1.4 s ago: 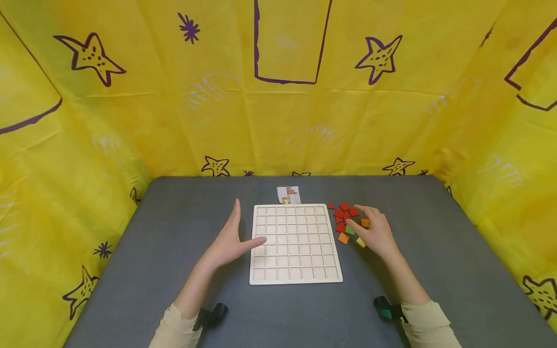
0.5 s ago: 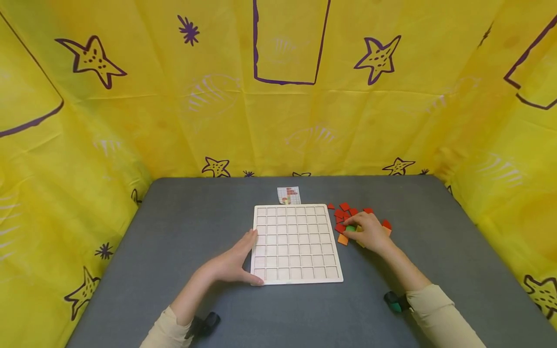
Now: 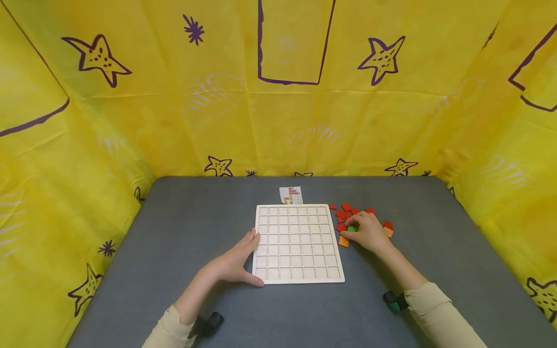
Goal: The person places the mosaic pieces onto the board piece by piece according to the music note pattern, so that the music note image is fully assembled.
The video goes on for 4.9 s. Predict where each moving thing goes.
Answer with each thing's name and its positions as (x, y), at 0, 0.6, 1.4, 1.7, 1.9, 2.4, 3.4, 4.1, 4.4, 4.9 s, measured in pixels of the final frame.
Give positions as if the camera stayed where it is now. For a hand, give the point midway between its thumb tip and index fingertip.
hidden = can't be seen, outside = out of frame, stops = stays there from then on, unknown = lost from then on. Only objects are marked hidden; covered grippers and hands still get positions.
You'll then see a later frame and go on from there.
red square tile: (342, 228) (319, 213) (293, 211) stops
red triangle tile: (332, 207) (332, 207) (332, 207) (332, 207) (332, 207) (332, 206) (328, 203) (302, 209) stops
right hand: (342, 232) (319, 218) (292, 211) (306, 200) (329, 200) (334, 206) (325, 207) (299, 211) (301, 212) (305, 210)

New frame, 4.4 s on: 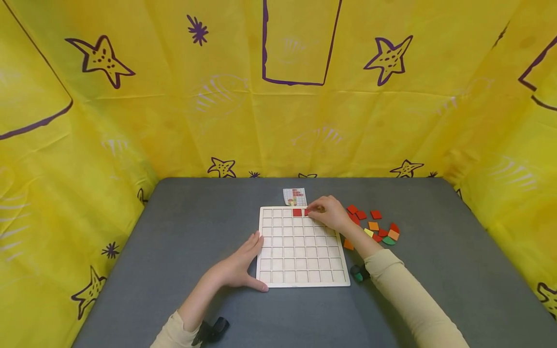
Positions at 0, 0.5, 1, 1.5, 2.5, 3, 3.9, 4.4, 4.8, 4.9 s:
red square tile: (361, 215) (361, 215) (361, 215) (360, 214) (332, 214) (302, 221) stops
right hand: (305, 214) (309, 212) (357, 213) (362, 216) (334, 218) (303, 223) (316, 215) (351, 218) (359, 224) (359, 224)

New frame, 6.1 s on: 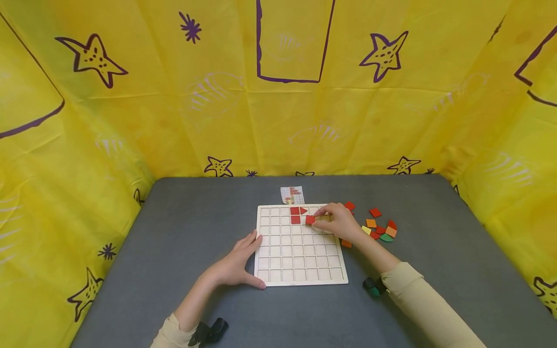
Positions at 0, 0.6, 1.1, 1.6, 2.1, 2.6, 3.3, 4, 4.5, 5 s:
red triangle tile: (350, 214) (350, 214) (350, 214) (350, 214) (349, 212) (348, 212) (317, 217) stops
right hand: (312, 223) (306, 221) (312, 215) (345, 210) (350, 215) (347, 214) (314, 220) (318, 215) (342, 213) (345, 215)

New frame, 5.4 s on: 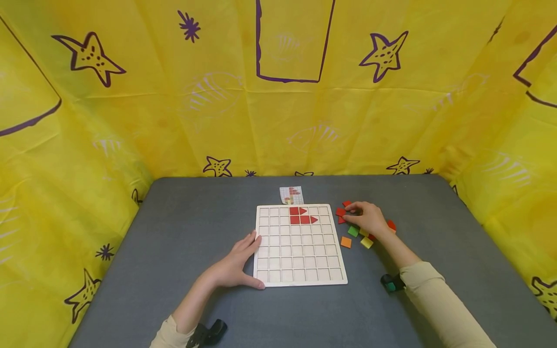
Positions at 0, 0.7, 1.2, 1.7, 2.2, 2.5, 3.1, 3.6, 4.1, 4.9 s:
red square tile: (341, 213) (329, 213) (306, 225) (296, 228) stops
red square tile: (346, 203) (346, 203) (346, 203) (346, 203) (346, 203) (347, 204) (348, 204) (346, 205) (323, 218) (306, 229)
right hand: (344, 214) (330, 217) (306, 228) (297, 231) (306, 224) (328, 213) (350, 208) (348, 209) (325, 221) (307, 230)

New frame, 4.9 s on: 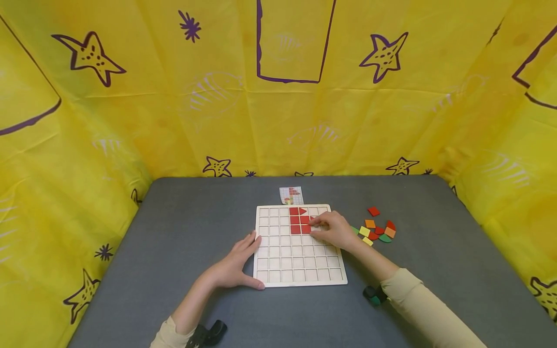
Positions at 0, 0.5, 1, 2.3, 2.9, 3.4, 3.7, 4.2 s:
red square tile: (373, 212) (373, 212) (373, 211) (327, 219) (317, 229) stops
right hand: (307, 231) (330, 217) (372, 213) (328, 223) (318, 230) (329, 218) (346, 216) (340, 222)

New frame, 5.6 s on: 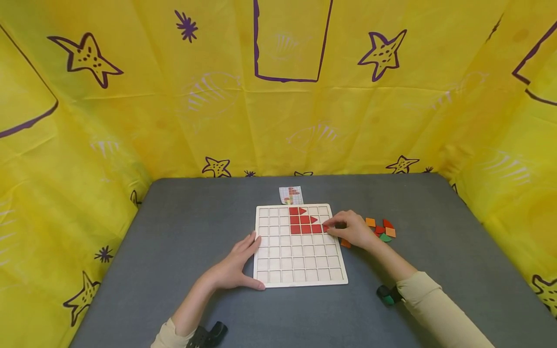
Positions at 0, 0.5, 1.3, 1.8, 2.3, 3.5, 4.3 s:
orange square tile: (370, 222) (370, 222) (370, 222) (370, 221) (355, 220) (298, 239) (296, 239)
right hand: (323, 229) (327, 224) (371, 222) (372, 223) (356, 224) (297, 243) (308, 236)

